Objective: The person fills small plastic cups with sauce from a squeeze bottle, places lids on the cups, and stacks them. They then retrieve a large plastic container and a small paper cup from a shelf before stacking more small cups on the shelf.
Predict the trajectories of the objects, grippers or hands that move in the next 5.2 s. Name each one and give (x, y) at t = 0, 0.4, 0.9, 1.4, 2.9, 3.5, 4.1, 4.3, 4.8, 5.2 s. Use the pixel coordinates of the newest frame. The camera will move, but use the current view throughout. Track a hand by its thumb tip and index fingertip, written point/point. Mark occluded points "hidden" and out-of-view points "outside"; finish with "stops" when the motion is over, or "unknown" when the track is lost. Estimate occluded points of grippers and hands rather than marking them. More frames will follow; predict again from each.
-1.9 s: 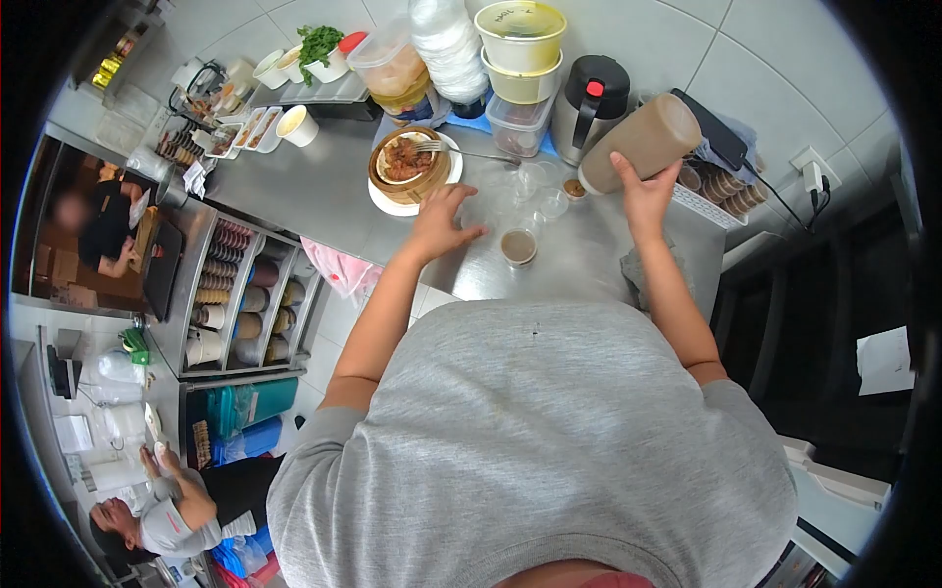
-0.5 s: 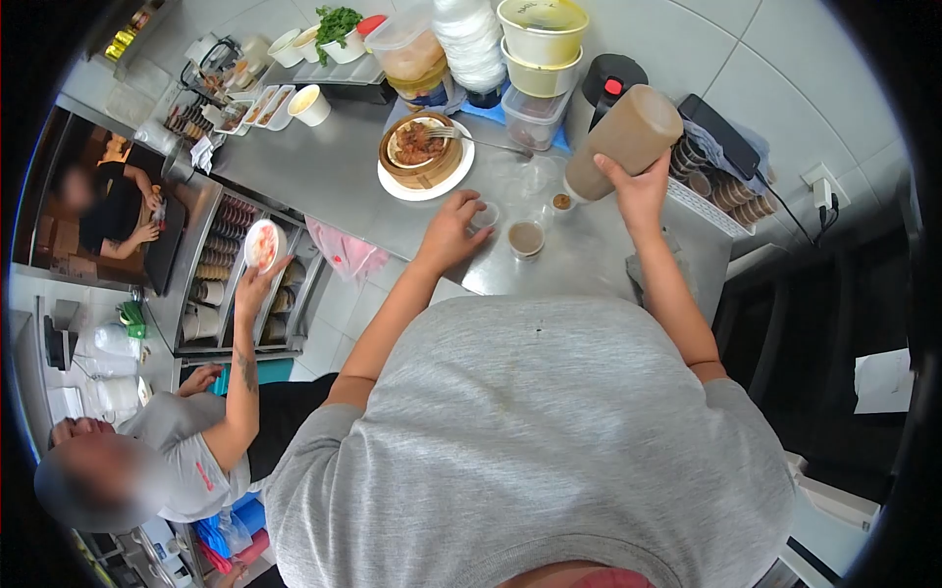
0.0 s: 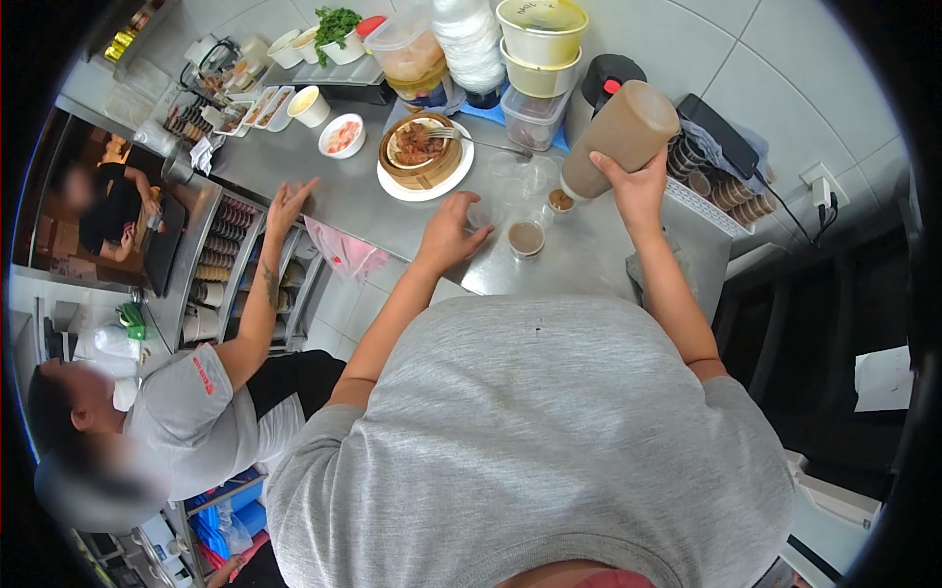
squeeze bottle of brown sauce: (620, 140) (600, 127) (547, 116) (543, 112) (568, 135) (578, 129) (591, 141) (592, 143) stops
right hand: (594, 154)/(636, 128) (574, 146)/(617, 122) (529, 135)/(565, 111) (526, 130)/(562, 105) (553, 152)/(582, 118) (558, 146)/(588, 112) (570, 154)/(600, 123) (572, 156)/(603, 128) (577, 153)/(608, 131) (582, 151)/(612, 129)

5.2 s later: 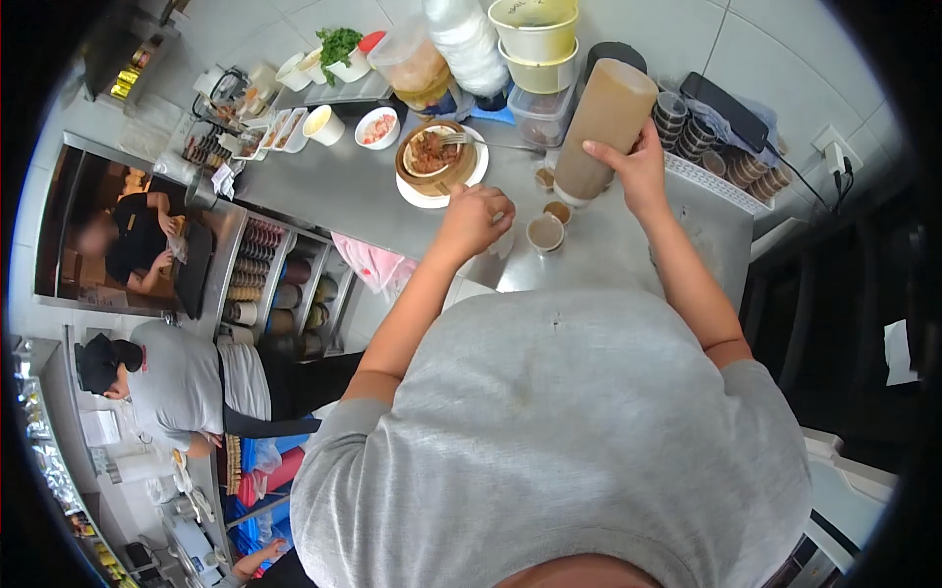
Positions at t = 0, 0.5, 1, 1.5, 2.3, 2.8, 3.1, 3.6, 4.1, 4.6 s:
squeeze bottle of brown sauce: (603, 131) (601, 127) (553, 90) (498, 110) (494, 109) (497, 118) (498, 122) (502, 115) (516, 125) (580, 125)
clear plastic lid: (500, 215) (486, 206) (477, 206) stops
clear plastic lid: (500, 243) (504, 242) (508, 241) (499, 259) (480, 236) (482, 235) (485, 230) (482, 232) (485, 232) hidden
left hand: (500, 213)/(499, 212) (489, 206)/(488, 202) (516, 242)/(505, 225) (514, 280)/(509, 266) (468, 227)/(475, 227) (468, 226)/(477, 226) (470, 225)/(478, 227) (458, 220)/(475, 230) (456, 226)/(475, 238) (474, 223)/(464, 221)
right hand: (587, 141)/(615, 115) (586, 141)/(613, 114) (535, 101)/(566, 76) (487, 128)/(512, 98) (483, 128)/(509, 97) (486, 140)/(508, 100) (490, 147)/(509, 104) (491, 141)/(511, 104) (504, 145)/(522, 110) (585, 115)/(597, 105)

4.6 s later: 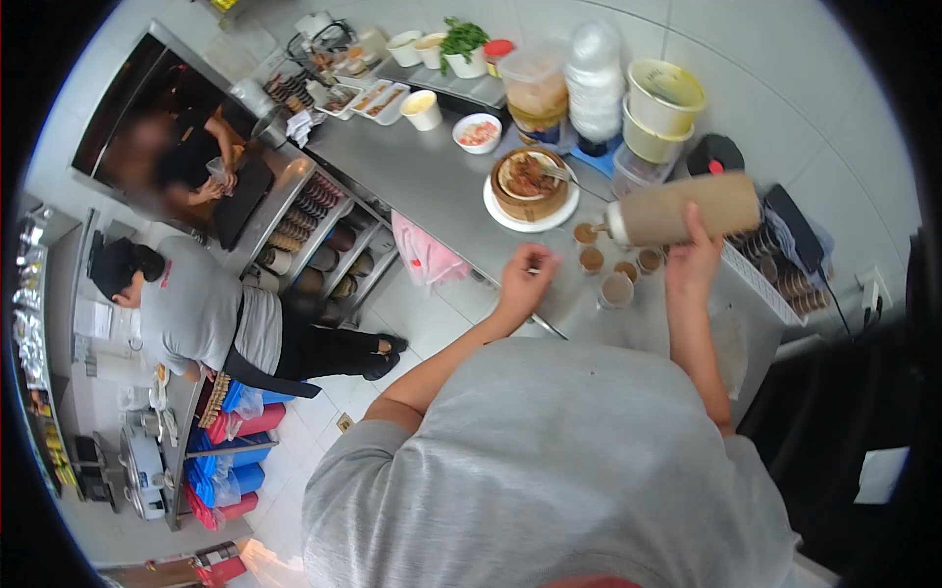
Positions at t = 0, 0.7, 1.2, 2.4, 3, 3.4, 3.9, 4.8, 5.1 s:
squeeze bottle of brown sauce: (683, 210) (345, 53) (323, 26) hidden hidden hidden hidden (355, 39) (355, 39)
stack of lidded sauce cups: (615, 291) (615, 291) (615, 291) (615, 291) (615, 291) (615, 291) (612, 290) (571, 317) (488, 313)
small lidded sauce cup: hidden hidden hidden hidden (731, 283) (682, 300) (682, 300) (682, 300) (495, 300)
left hand: (557, 261)/(547, 255) (344, 51)/(321, 45) (333, 22)/(308, 26) (397, 24)/(380, 13) (544, 177)/(532, 156) (592, 289)/(581, 250) (620, 323)/(609, 274) (581, 342)/(572, 296) (500, 337)/(484, 292)
right hand: (692, 205)/(701, 196) (481, 105)/(478, 110) (624, 125)/(623, 129) (767, 273)/(774, 276) (722, 291)/(725, 290) (771, 272)/(772, 269) (766, 264)/(770, 264) (675, 303)/(690, 289) (496, 315)/(506, 279)

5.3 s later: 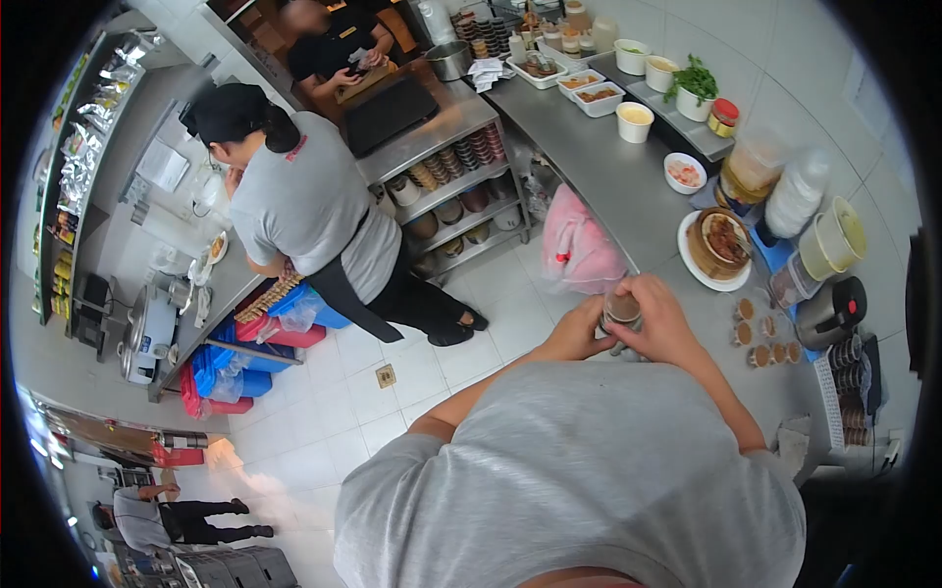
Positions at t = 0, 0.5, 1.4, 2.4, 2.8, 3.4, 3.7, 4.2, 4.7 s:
stack of lidded sauce cups: (618, 318) (477, 253) (439, 115) (423, 101) stops
small lidded sauce cup: (624, 306) (481, 244) (440, 115) (431, 103) (431, 103) (431, 103) (431, 103) hidden hidden
short stack of sauce cups: hidden hidden hidden hidden hidden (408, 193) (411, 123) (418, 90) (420, 88)
left hand: (613, 341)/(619, 301) (492, 291)/(483, 256) (453, 142)/(439, 124) (389, 186)/(389, 192) (399, 171)/(403, 174) (408, 184)/(399, 185) (422, 120)/(401, 108) (428, 93)/(407, 81) (431, 119)/(414, 111)
right hand: (615, 327)/(624, 292) (476, 282)/(486, 215) (443, 129)/(444, 110) (515, 122)/(518, 112) (539, 122)/(540, 118) stops

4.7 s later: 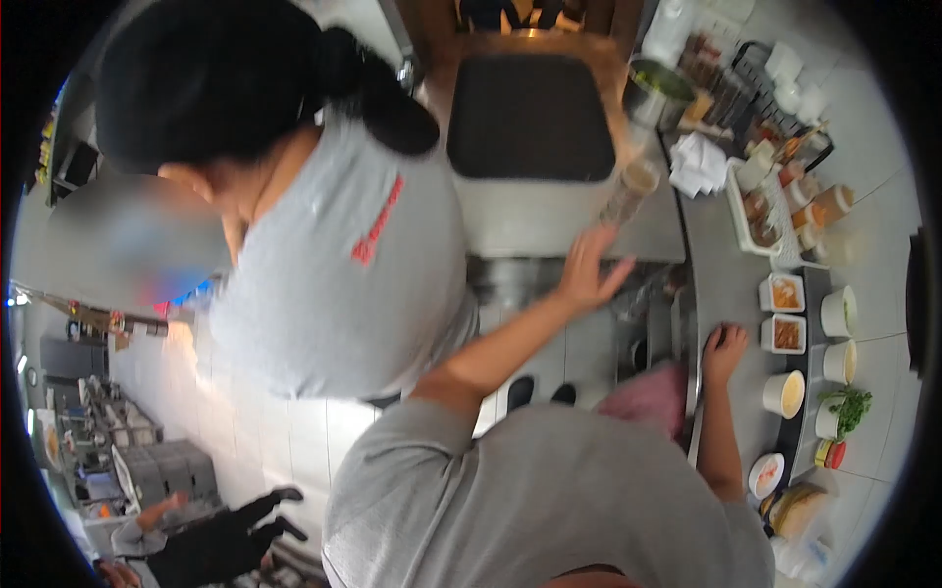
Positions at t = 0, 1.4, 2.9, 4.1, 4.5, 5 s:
white paper cup: hidden hidden (496, 267) (498, 299) (575, 279) (499, 307)
left hand: (626, 263)/(612, 231) (484, 234)/(491, 232) (491, 266)/(465, 260) (484, 304)/(481, 297) (503, 242)/(520, 236) (480, 250)/(496, 256)
right hand: (722, 328)/(726, 326) (724, 329)/(728, 327) (723, 330)/(727, 327) (725, 333)/(730, 329) (655, 328)/(664, 314) (523, 273)/(524, 283)

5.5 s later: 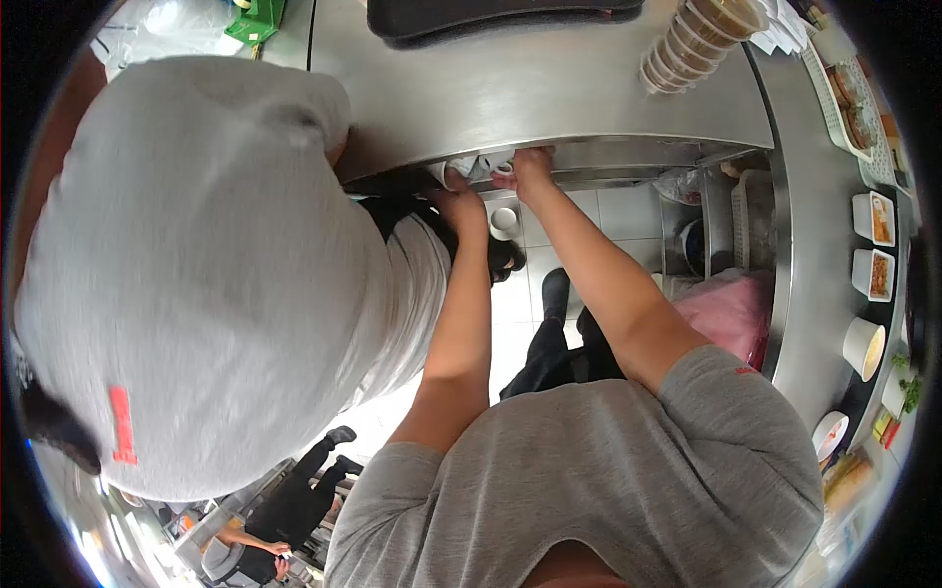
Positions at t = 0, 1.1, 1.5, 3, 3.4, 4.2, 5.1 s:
stack of lidded sauce cups: (696, 44) (696, 44) (696, 44) (696, 44) (696, 44) (696, 44) (617, 168)
short stack of sauce cups: (727, 12) hidden hidden hidden hidden hidden (628, 149)
white paper cup: (503, 222) (519, 231) (520, 229) (411, 185) (386, 175) stops
white paper tub: hidden (656, 283) (604, 229) (456, 219) (449, 172) (440, 196) hidden
left hand: (448, 172)/(421, 175) (523, 234)/(512, 217) (527, 235)/(513, 217) (416, 182)/(380, 193) (451, 182)/(433, 192) (492, 128)/(485, 119) (583, 319)/(524, 282)
right hand: (519, 142)/(520, 140) (641, 278)/(653, 284) (599, 232)/(606, 227) (479, 200)/(474, 195) (446, 164)/(447, 168) (609, 211)/(634, 189) (571, 240)/(601, 197)

